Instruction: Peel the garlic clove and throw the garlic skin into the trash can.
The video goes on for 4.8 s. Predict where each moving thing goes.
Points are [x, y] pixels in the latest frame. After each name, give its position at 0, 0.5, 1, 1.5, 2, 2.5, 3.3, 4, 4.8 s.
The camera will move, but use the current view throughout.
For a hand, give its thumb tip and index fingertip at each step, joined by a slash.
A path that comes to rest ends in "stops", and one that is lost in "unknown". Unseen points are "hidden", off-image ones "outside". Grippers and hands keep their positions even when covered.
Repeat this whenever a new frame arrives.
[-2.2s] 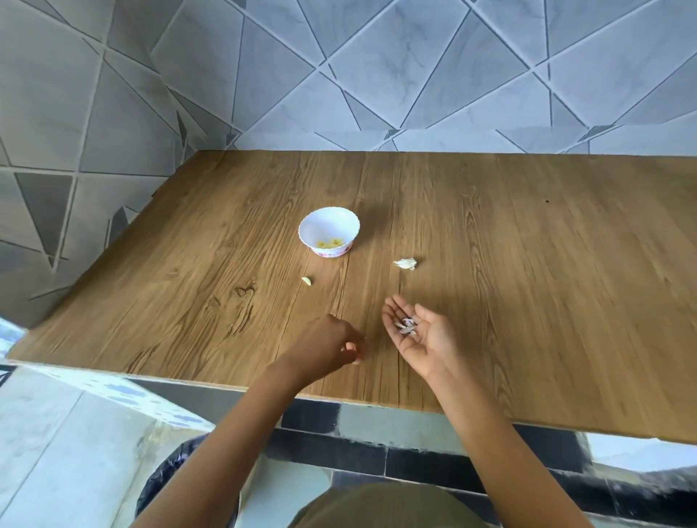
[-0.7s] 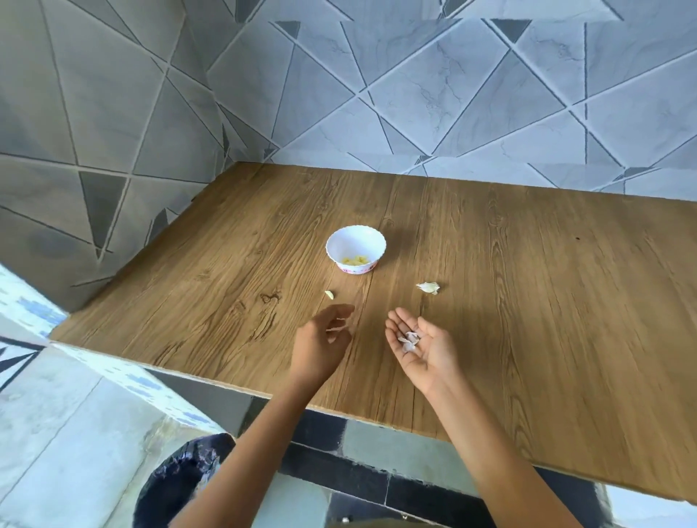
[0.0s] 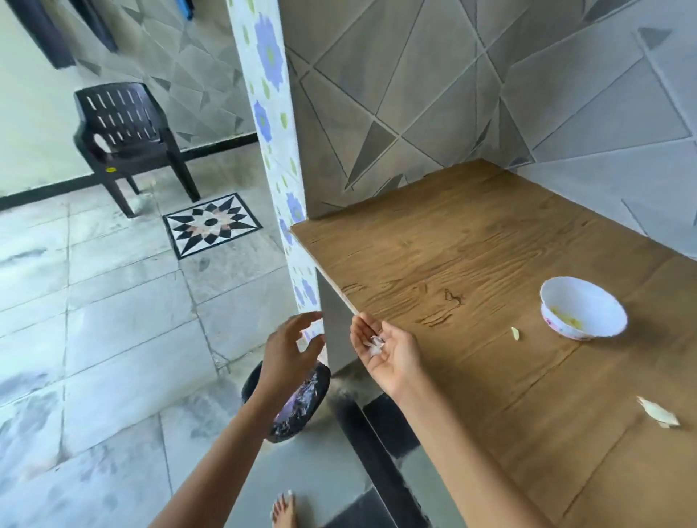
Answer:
pile of garlic skins: [376, 345] [266, 324] [276, 379] hidden hidden hidden hidden hidden hidden
small garlic clove: [515, 333] [515, 333] [515, 333] [515, 333] [515, 333] [515, 333] [515, 333] [515, 333] [549, 288]
left hand: [323, 335]/[324, 313] [228, 325]/[229, 313] [258, 379]/[258, 376] [277, 383]/[281, 385] [264, 387]/[264, 385] [221, 343]/[219, 333] [395, 309]/[399, 284] [486, 336]/[514, 326] [545, 283]/[556, 290]
right hand: [377, 324]/[359, 318] [269, 313]/[256, 309] [275, 367]/[272, 374] [281, 375]/[272, 385] [279, 370]/[283, 373] [240, 336]/[250, 317] [437, 335]/[471, 311] [584, 424]/[654, 432] [568, 411]/[635, 422]

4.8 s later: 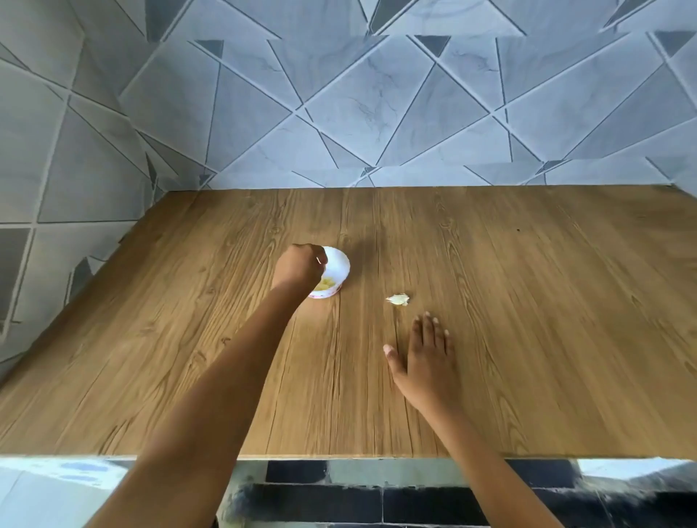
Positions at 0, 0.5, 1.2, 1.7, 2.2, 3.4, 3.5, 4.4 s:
partial garlic bulb: [399, 299] [400, 300] [417, 296] [403, 294] stops
small garlic clove: hidden hidden hidden hidden [344, 326] [369, 355] [373, 350] [373, 344]
left hand: [313, 261]/[324, 260] [394, 290]/[402, 284] [412, 291]/[419, 286] [380, 303]/[381, 297] [367, 328]/[371, 321] [365, 357]/[367, 353] [366, 353]/[368, 348] [358, 336]/[355, 338]
right hand: [389, 340]/[419, 311] [404, 332]/[432, 302] [421, 293]/[419, 284] [406, 291]/[403, 283] [409, 324]/[410, 307] [385, 360]/[384, 345] [377, 356]/[373, 349] [377, 346]/[376, 345]

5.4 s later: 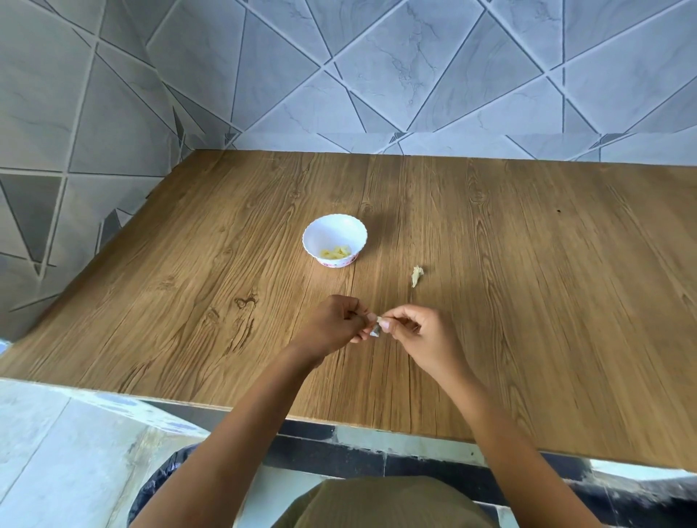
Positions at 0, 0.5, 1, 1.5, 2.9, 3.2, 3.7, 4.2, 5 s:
left hand: [372, 316]/[373, 326] [368, 307]/[372, 318] [381, 320]/[384, 319] [378, 313]/[382, 325] [382, 313]/[388, 307] [376, 307]/[379, 310] [374, 312]/[378, 315] [379, 317]/[381, 323] [375, 310]/[380, 309]
right hand: [381, 321]/[379, 322] [388, 318]/[383, 317] [386, 321]/[381, 322] [386, 318]/[385, 324] [394, 312]/[387, 315] [390, 315]/[384, 311] [387, 322]/[384, 312] [390, 328]/[385, 329] [385, 316]/[384, 312]

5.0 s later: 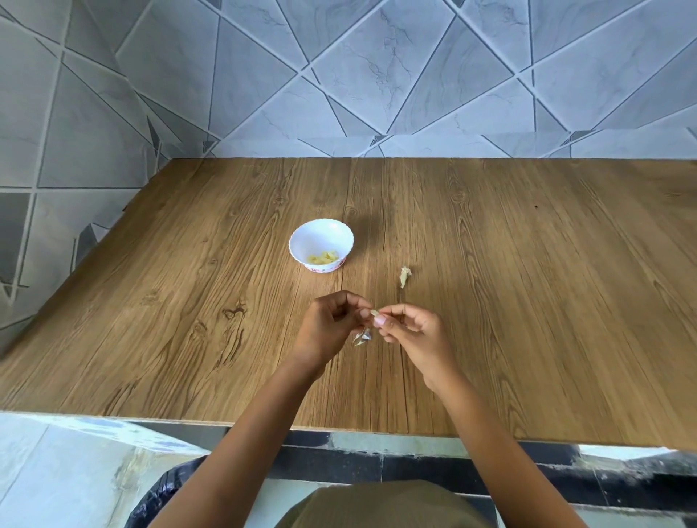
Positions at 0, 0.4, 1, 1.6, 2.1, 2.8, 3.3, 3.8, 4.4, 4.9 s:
small garlic clove: [374, 312] [374, 313] [374, 317] [379, 325] [380, 321] [368, 318] [358, 318] [296, 302] [297, 309] [297, 309]
pile of garlic skins: [364, 337] [364, 337] [364, 337] [364, 337] [364, 337] [364, 337] [364, 337] [364, 337] [364, 337] [388, 340]
left hand: [366, 312]/[370, 311] [362, 309]/[368, 315] [369, 311]/[371, 321] [371, 322]/[375, 324] [374, 322]/[379, 318] [363, 318]/[370, 312] [351, 321]/[356, 317] [291, 304]/[293, 300] [325, 347]/[336, 333] [364, 330]/[373, 329]
right hand: [376, 318]/[374, 314] [377, 316]/[376, 312] [379, 323]/[380, 315] [378, 330]/[375, 329] [379, 326]/[377, 326] [377, 326]/[383, 326] [375, 328]/[380, 325] [393, 344]/[410, 309] [398, 340]/[411, 308] [407, 337]/[413, 309]

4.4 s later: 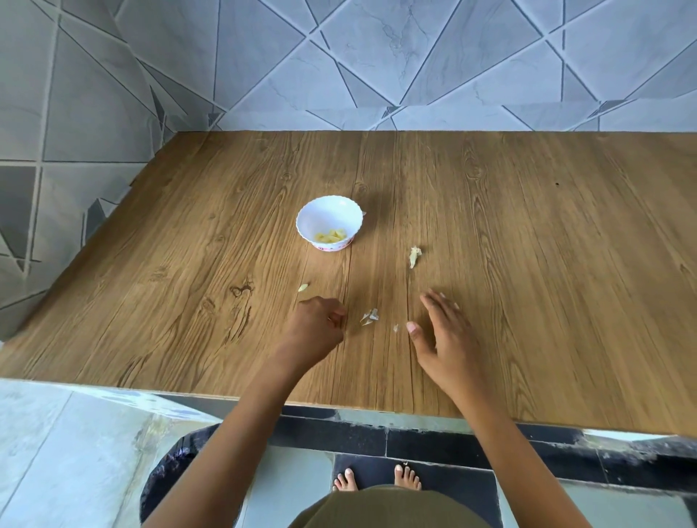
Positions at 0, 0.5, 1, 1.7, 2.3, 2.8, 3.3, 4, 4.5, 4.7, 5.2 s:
pile of garlic skins: [370, 317] [395, 320] [421, 323] [446, 330] [442, 334] [455, 332] [442, 327] [403, 320] [400, 320] [397, 318] [421, 273]
left hand: [334, 327]/[345, 313] [373, 310]/[382, 310] [407, 312]/[423, 312] [394, 317]/[402, 316] [432, 316]/[440, 314] [410, 307]/[416, 310] [429, 305]/[442, 305] [340, 326]/[347, 318] [325, 311]/[331, 315] [348, 287]/[357, 289] [366, 222]/[375, 220]
right hand: [408, 322]/[422, 289] [418, 319]/[424, 290] [429, 298]/[412, 296] [454, 303]/[432, 294] [449, 309]/[428, 301] [463, 308]/[439, 298] [449, 303]/[434, 297] [407, 296]/[384, 291] [405, 293]/[383, 288] [401, 291]/[380, 288] [428, 250]/[405, 244]

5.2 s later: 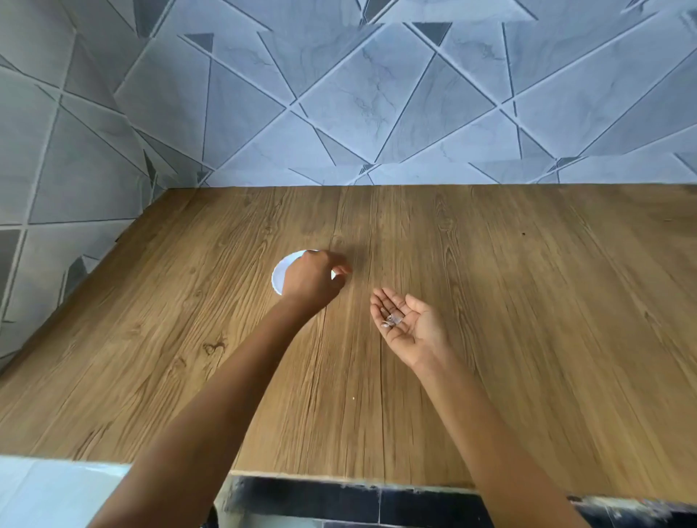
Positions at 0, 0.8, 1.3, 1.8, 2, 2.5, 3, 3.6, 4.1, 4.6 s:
pile of garlic skins: [393, 319] [393, 271] [379, 276] [391, 316] [400, 338] [405, 363] [392, 363] [309, 384] outside outside
left hand: [339, 270]/[349, 268] [343, 248]/[348, 242] [376, 255]/[386, 257] [364, 297]/[370, 293] [352, 349]/[360, 347] [362, 372]/[355, 372] [387, 352]/[385, 344] [254, 405]/[253, 388] outside outside
right hand: [400, 295]/[377, 290] [398, 252]/[380, 246] [384, 259]/[371, 251] [392, 292]/[375, 290] [402, 314]/[381, 309] [408, 338]/[386, 332] [395, 337]/[375, 334] [308, 356]/[280, 359] outside outside

